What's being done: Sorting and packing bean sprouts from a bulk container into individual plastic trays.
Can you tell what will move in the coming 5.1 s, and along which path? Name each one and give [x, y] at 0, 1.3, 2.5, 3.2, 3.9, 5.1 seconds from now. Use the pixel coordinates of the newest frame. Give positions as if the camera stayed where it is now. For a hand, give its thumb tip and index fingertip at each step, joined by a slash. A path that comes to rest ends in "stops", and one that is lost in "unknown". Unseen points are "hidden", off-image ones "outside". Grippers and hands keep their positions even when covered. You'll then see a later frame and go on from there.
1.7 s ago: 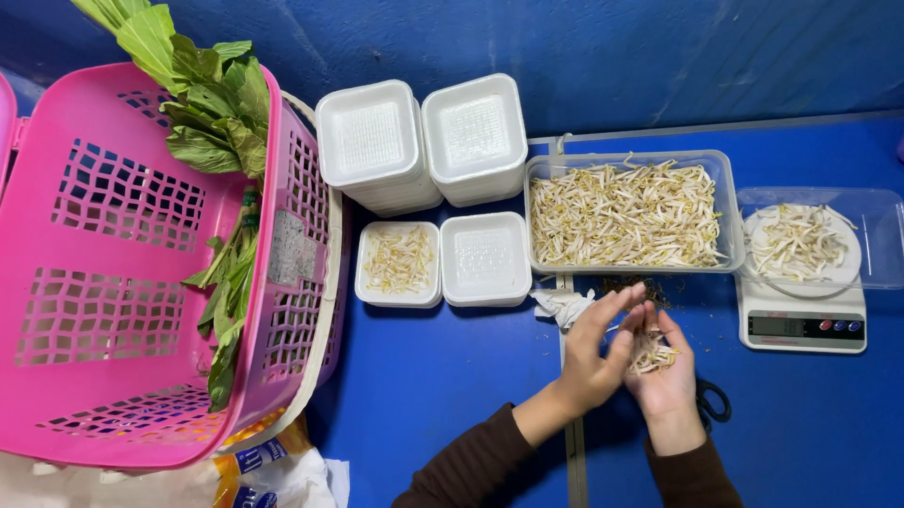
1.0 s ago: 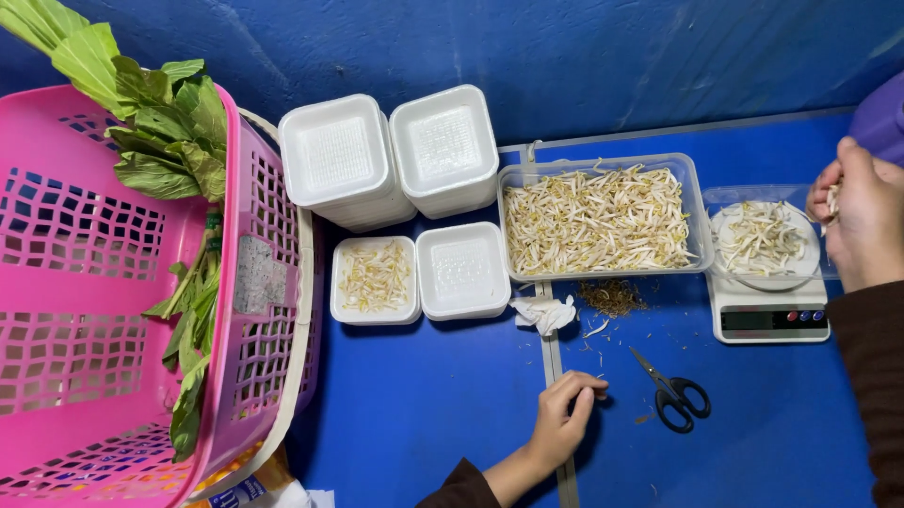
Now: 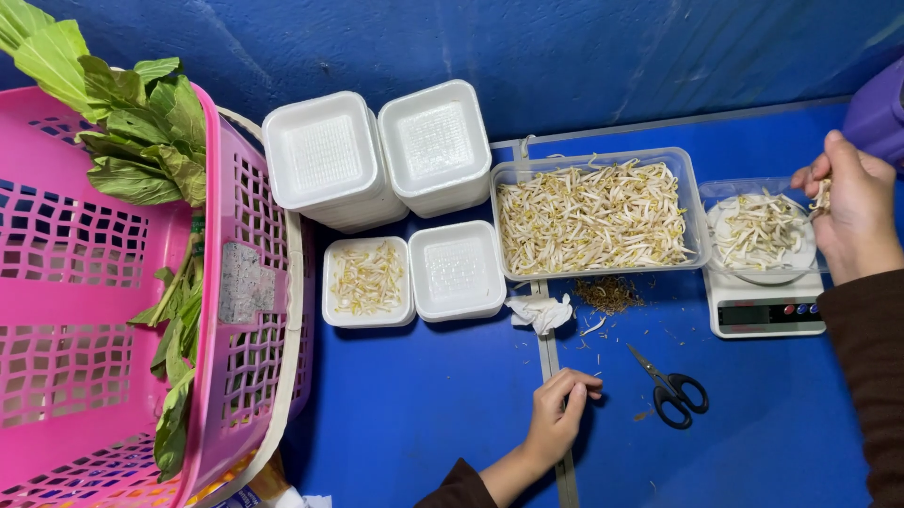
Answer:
handful of bean sprouts: [821, 198] [849, 195] hidden hidden [841, 203] hidden
left hand: [583, 382]/[602, 386] [583, 381]/[600, 387] [582, 383]/[600, 387] [582, 382]/[600, 387] [582, 383]/[601, 386] [596, 369]/[630, 376]
right hand: [829, 135]/[817, 172] [855, 127]/[847, 171] [785, 195]/[812, 216] [782, 198]/[808, 218] [840, 185]/[842, 206] [811, 226]/[823, 247]

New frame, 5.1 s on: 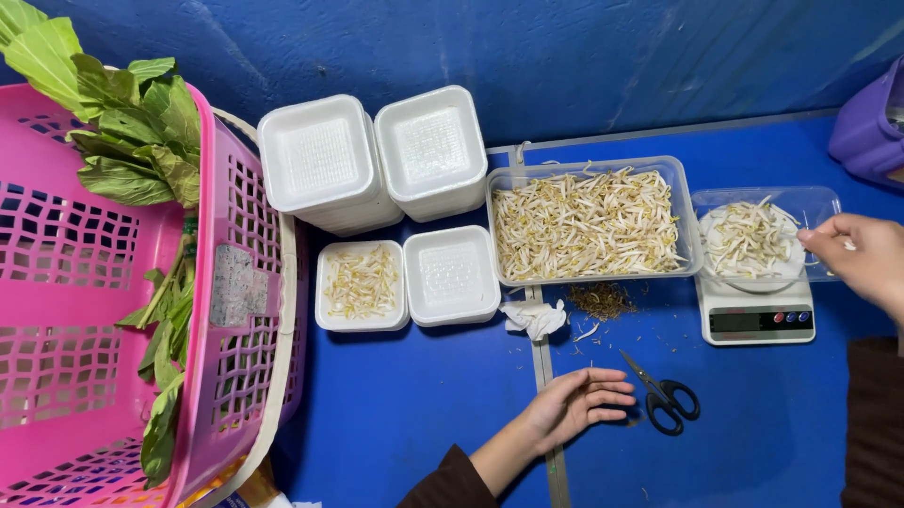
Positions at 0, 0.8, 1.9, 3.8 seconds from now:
left hand: [591, 369]/[624, 377] [593, 368]/[624, 375] [591, 361]/[586, 364] [574, 360]/[604, 367]
right hand: [802, 230]/[813, 251] [776, 257]/[788, 283] [538, 382]/[549, 385] [842, 232]/[854, 225]

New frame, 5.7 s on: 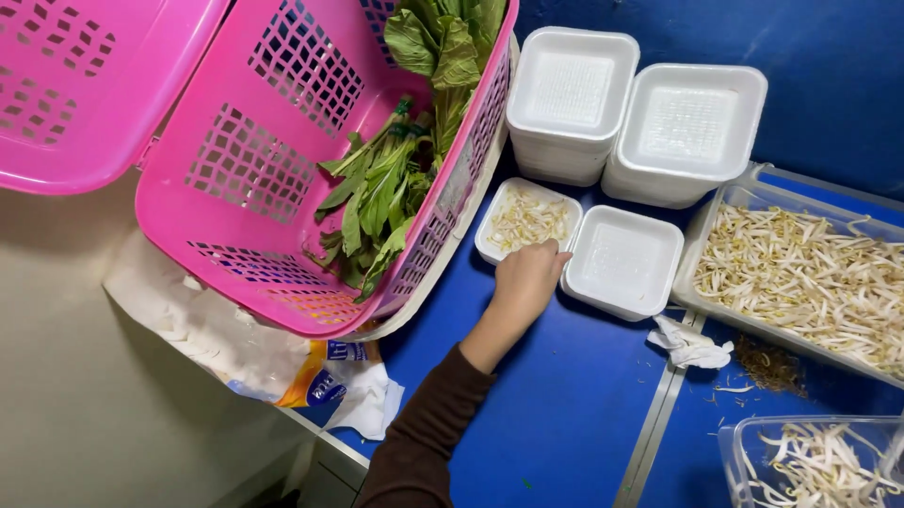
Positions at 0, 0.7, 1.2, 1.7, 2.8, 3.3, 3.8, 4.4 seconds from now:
clear plastic container: hidden hidden [786, 459] [765, 457] [704, 448] [690, 449] [683, 460] [687, 463]
white foam tray: [623, 258] [607, 283] [655, 420] [654, 431] [650, 428] stops
small pile of bean sprouts: hidden hidden [769, 454] [753, 451] [678, 454] [664, 457] [667, 461] [668, 464]
left hand: [570, 258]/[549, 268] [553, 280]/[544, 287] [609, 403]/[590, 407] [607, 408]/[585, 413] [603, 405]/[579, 406] stops

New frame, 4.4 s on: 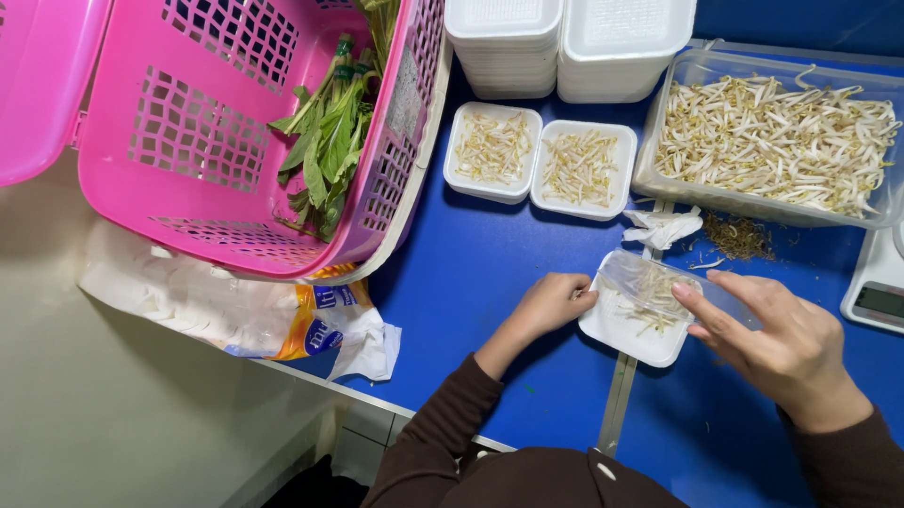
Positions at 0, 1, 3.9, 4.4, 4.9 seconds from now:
clear plastic container: [672, 294] [661, 344] hidden hidden outside
small pile of bean sprouts: [655, 301] [645, 296] [684, 303] [688, 303] [694, 304]
left hand: [592, 293]/[569, 299] [586, 295]/[577, 304] [608, 300]/[589, 306] stops
right hand: [693, 325]/[678, 294] [650, 416]/[645, 400] unknown

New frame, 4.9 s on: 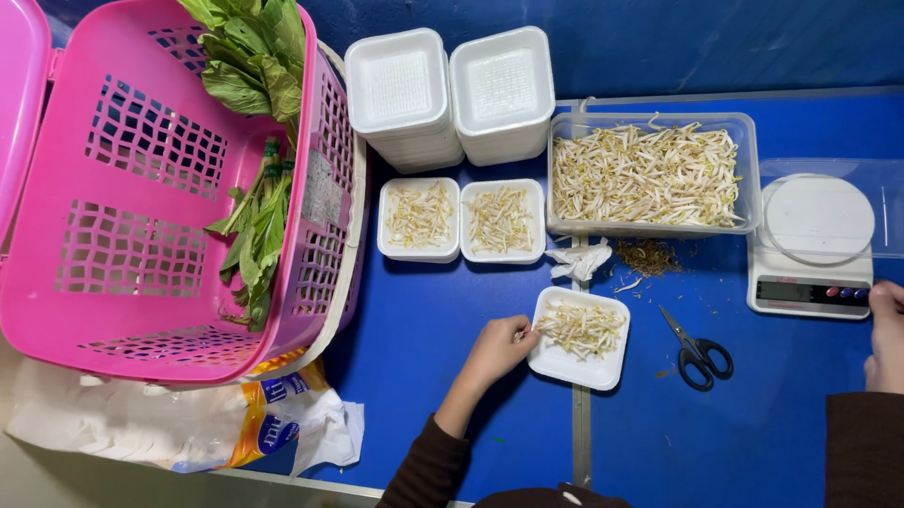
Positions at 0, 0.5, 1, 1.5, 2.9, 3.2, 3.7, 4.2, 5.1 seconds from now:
handful of bean sprouts: hidden hidden hidden hidden hidden hidden [781, 276] [788, 252] [801, 208]
small pile of bean sprouts: [581, 329] [581, 330] [582, 330] [561, 318] stops
left hand: [537, 331]/[520, 345] [536, 333]/[519, 347] [540, 328]/[529, 345] [627, 358]/[601, 374] [628, 341]/[641, 312] [647, 366]/[652, 331] [551, 277]/[566, 270] [520, 262]/[543, 266] [530, 261]/[548, 269]
right hand: [879, 288]/[881, 280] [867, 286]/[874, 281] [882, 290]/[890, 281] [622, 327]/[592, 311] [586, 301]/[577, 311] [593, 303]/[590, 318] [769, 219]/[779, 249] [864, 147]/[849, 177] [878, 142]/[856, 155]

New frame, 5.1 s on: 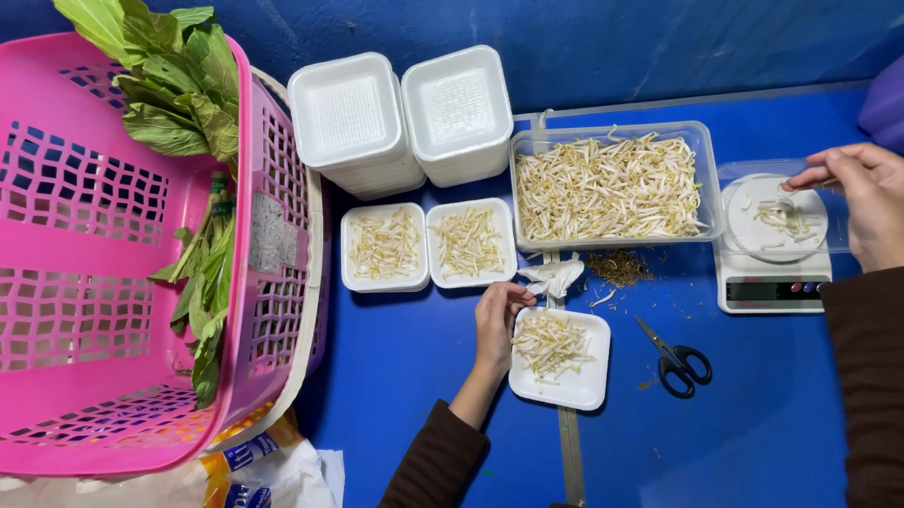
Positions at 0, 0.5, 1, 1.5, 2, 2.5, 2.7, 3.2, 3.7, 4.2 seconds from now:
white foam tray: [559, 357] [559, 357] [559, 357] [559, 357] [544, 360] [546, 359] [548, 358] [548, 360] [534, 349] [536, 344]
small pile of bean sprouts: [552, 344] [552, 344] [552, 344] [552, 344] [512, 354] [508, 354] [517, 351] [518, 357] [507, 352] [508, 346]
left hand: [504, 286]/[523, 292] [505, 287]/[524, 293] [498, 286]/[520, 291] [500, 288]/[520, 292] [512, 328]/[517, 283] [510, 328]/[518, 293] [510, 327]/[518, 294] [513, 320]/[518, 296] [493, 318]/[495, 293] [488, 340]/[482, 320]
right hand: [830, 146]/[811, 159] [852, 159]/[839, 157] [533, 335]/[515, 327] [579, 328]/[552, 325] [524, 316]/[532, 293] [537, 362]/[526, 352] [545, 381]/[536, 371] [553, 378]/[541, 353] [549, 377]/[527, 357] [538, 374]/[528, 356]

